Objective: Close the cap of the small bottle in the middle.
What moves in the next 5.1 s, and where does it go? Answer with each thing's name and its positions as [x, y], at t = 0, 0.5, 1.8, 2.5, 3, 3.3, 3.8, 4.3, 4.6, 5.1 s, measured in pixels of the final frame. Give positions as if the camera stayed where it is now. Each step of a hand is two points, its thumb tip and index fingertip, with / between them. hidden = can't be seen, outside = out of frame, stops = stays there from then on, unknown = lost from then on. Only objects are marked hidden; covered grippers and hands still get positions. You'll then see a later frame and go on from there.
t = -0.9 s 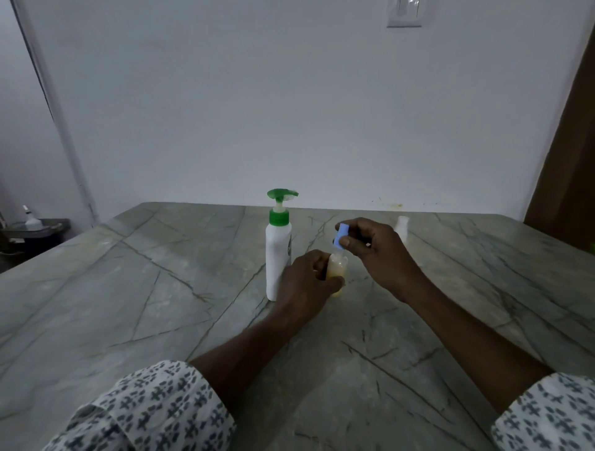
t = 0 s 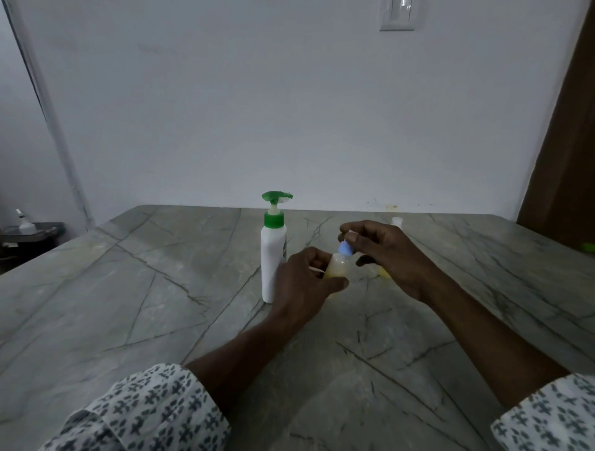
small spray bottle with blue cap: [340, 266] [339, 266] [337, 262] [334, 261] [336, 257] [353, 240] [338, 255] [332, 258] [328, 255] [328, 254]
white Dettol bottle with green pump: [273, 253] [273, 253] [273, 253] [273, 253] [273, 253] [273, 253] [273, 249] [266, 243] [263, 241] [259, 239]
left hand: [348, 280]/[330, 261] [349, 280]/[333, 263] [346, 275]/[330, 259] [345, 272]/[329, 257] [347, 271]/[332, 251] [297, 202]/[272, 208] [290, 269]/[270, 245] [270, 270]/[266, 245] [266, 270]/[264, 245] [260, 265]/[259, 240]
right hand: [346, 236]/[340, 233] [350, 242]/[340, 232] [343, 244]/[334, 235] [340, 241]/[332, 240] [335, 241]/[334, 241] [353, 227]/[354, 224] [333, 239]/[337, 238] [320, 268]/[336, 237] stops

